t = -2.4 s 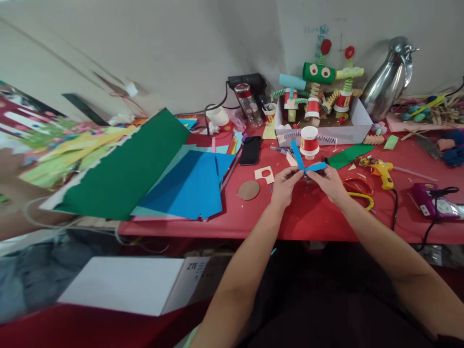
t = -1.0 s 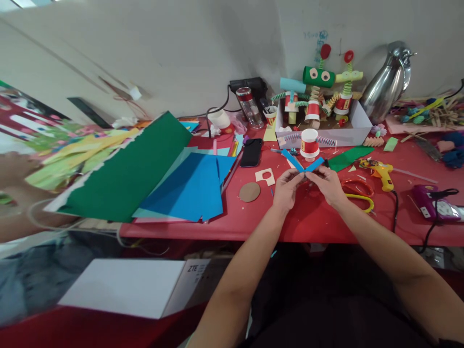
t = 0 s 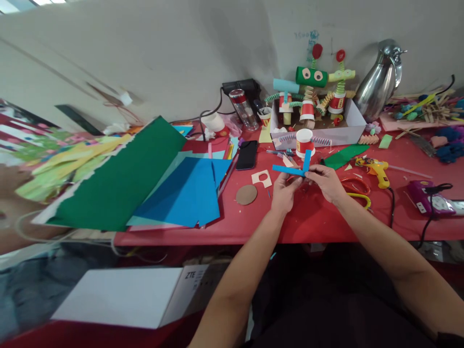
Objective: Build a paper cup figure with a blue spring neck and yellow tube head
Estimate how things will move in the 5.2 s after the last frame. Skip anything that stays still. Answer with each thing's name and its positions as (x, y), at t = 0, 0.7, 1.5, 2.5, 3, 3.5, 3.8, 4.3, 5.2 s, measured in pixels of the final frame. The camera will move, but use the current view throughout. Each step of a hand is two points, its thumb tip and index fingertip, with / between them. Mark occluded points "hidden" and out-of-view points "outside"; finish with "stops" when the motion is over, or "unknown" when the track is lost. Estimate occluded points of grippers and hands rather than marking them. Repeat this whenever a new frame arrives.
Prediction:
left hand: (306, 179)/(298, 173) (303, 179)/(300, 177) (303, 180)/(294, 178) (303, 179)/(296, 176) (299, 172)/(294, 175) (298, 172)/(295, 176) (303, 176)/(298, 176) stops

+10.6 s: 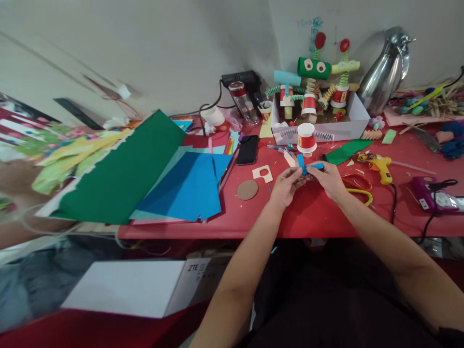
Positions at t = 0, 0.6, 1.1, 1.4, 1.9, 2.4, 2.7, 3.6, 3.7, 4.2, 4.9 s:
left hand: (305, 169)/(300, 171) (302, 172)/(297, 171) (304, 173)/(299, 173) (303, 174)/(300, 172) (306, 173)/(302, 175) (306, 169)/(304, 172) (306, 168)/(304, 169) (305, 170)/(299, 168) (306, 172)/(299, 169) (303, 171)/(299, 168) (302, 169)/(293, 161)

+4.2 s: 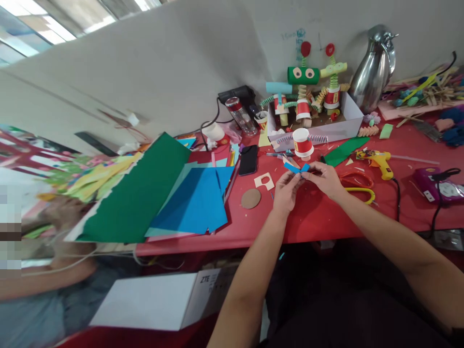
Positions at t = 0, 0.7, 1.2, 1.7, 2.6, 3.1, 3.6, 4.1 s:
blue folded paper strips: (299, 170) (297, 171) (300, 176) (302, 180) (303, 180) (303, 180) (303, 173) (301, 173)
right hand: (300, 174)/(303, 174) (298, 176)/(297, 172) (306, 177)/(294, 174) (305, 178)/(294, 177) (306, 180)/(291, 177) (305, 180)/(292, 176) (304, 175)/(297, 172) (300, 175)/(298, 174)

